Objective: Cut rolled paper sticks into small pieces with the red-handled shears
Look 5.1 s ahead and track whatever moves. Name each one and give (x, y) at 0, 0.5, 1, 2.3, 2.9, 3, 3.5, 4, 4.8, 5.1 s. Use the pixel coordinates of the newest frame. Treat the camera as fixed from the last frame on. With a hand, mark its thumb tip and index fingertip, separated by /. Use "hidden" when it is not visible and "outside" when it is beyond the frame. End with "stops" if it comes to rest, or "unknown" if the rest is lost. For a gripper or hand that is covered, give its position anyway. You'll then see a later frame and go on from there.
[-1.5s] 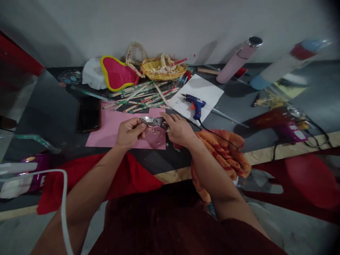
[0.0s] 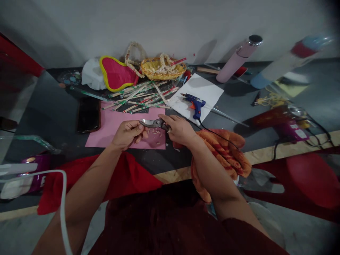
red-handled shears: (160, 123) (160, 121) (159, 122) (160, 122) (161, 123) (161, 122) (160, 122) (167, 117) (173, 114) (173, 114)
short rolled paper stick: hidden hidden hidden hidden hidden hidden hidden (129, 114) (155, 130) (154, 129)
left hand: (146, 126)/(147, 130) (147, 123)/(148, 128) (145, 125)/(146, 130) (145, 124)/(147, 130) (145, 122)/(146, 127) (144, 122)/(146, 125) (144, 124)/(145, 129) (134, 119)/(136, 124) (149, 130)/(155, 128) (149, 132)/(155, 131)
right hand: (170, 129)/(159, 115) (168, 126)/(161, 115) (167, 127)/(159, 116) (168, 127)/(161, 115) (166, 127)/(160, 116) (167, 126)/(161, 116) (168, 127)/(159, 115) (169, 123)/(166, 106) (159, 123)/(157, 135) (156, 128)/(156, 137)

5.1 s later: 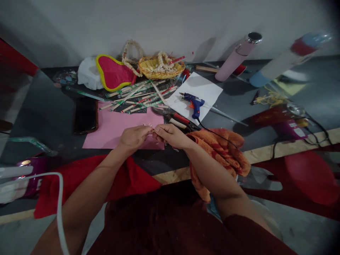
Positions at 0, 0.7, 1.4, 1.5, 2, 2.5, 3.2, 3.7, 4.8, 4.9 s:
left hand: (147, 132)/(154, 131) (143, 125)/(145, 121) (145, 125)/(148, 122) (146, 125)/(148, 122) (151, 128)/(152, 126) (151, 128)/(152, 128) (152, 130)/(152, 128) (153, 128)/(152, 129) (154, 130)/(155, 133) (154, 131)/(155, 133)
right hand: (154, 128)/(155, 138) (159, 128)/(155, 129) (155, 133)/(153, 133) (154, 133)/(152, 132) (156, 125)/(155, 126) (155, 127)/(154, 129) stops

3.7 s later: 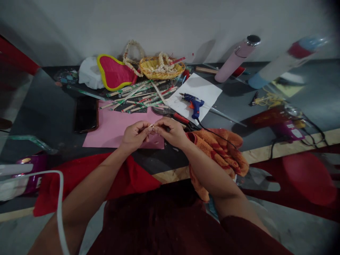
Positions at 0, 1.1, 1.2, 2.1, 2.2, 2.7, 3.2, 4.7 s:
short rolled paper stick: (152, 127) (152, 127) (152, 126) (155, 127) (153, 127) (153, 127) (153, 127) (146, 122)
left hand: (153, 128)/(152, 129) (155, 130)/(155, 133) (155, 130)/(155, 133) (153, 131)/(153, 125) (153, 131)/(153, 126) (151, 130)/(151, 127) (151, 130)/(152, 127) (145, 124)/(145, 122)
right hand: (155, 128)/(154, 128) (155, 128)/(154, 128) (155, 128)/(154, 128) (156, 125)/(158, 128) (155, 125)/(157, 129) (154, 129)/(153, 128) (154, 127)/(153, 128) (171, 122)/(175, 119)

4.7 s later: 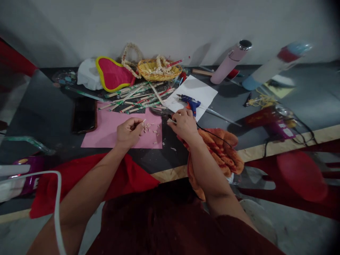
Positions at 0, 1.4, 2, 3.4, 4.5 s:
red-handled shears: (168, 115) (157, 115) stops
short rolled paper stick: (144, 122) (133, 110) (135, 115) hidden hidden
left hand: (144, 124)/(144, 122) (134, 113)/(132, 113) (139, 117)/(139, 116) (140, 118)/(139, 119) (138, 119)/(140, 121)
right hand: (169, 123)/(172, 119) (168, 126)/(160, 119) (165, 127)/(158, 120) (164, 126)/(157, 120) (164, 127)/(157, 110)

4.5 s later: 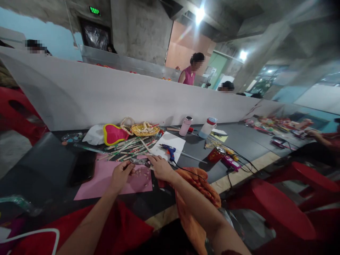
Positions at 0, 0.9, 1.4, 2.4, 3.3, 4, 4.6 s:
right hand: (152, 169)/(147, 157) (154, 170)/(149, 159) (149, 175)/(150, 154) (166, 158)/(160, 161) (150, 177)/(149, 160) (156, 173)/(149, 160) (156, 171)/(149, 160)

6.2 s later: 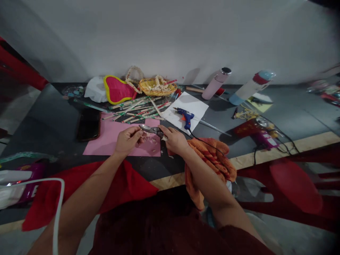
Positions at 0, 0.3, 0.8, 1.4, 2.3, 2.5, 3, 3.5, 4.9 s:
red-handled shears: (157, 130) (158, 131) (157, 131) (157, 134) (157, 133) (158, 132) (158, 136) (159, 132) (164, 125)
left hand: (143, 131)/(145, 134) (143, 133)/(145, 137) (143, 132)/(145, 136) (144, 136)/(144, 140) (145, 135)/(145, 138) (145, 134)/(145, 138) (144, 140)/(143, 144) (145, 134)/(145, 139) (149, 138)/(150, 139)
right hand: (167, 138)/(159, 126) (165, 137)/(159, 125) (167, 138)/(159, 126) (165, 138)/(157, 127) (166, 138)/(158, 128) (166, 137)/(159, 127) (167, 141)/(157, 128) (165, 138)/(159, 127) (164, 130)/(162, 128)

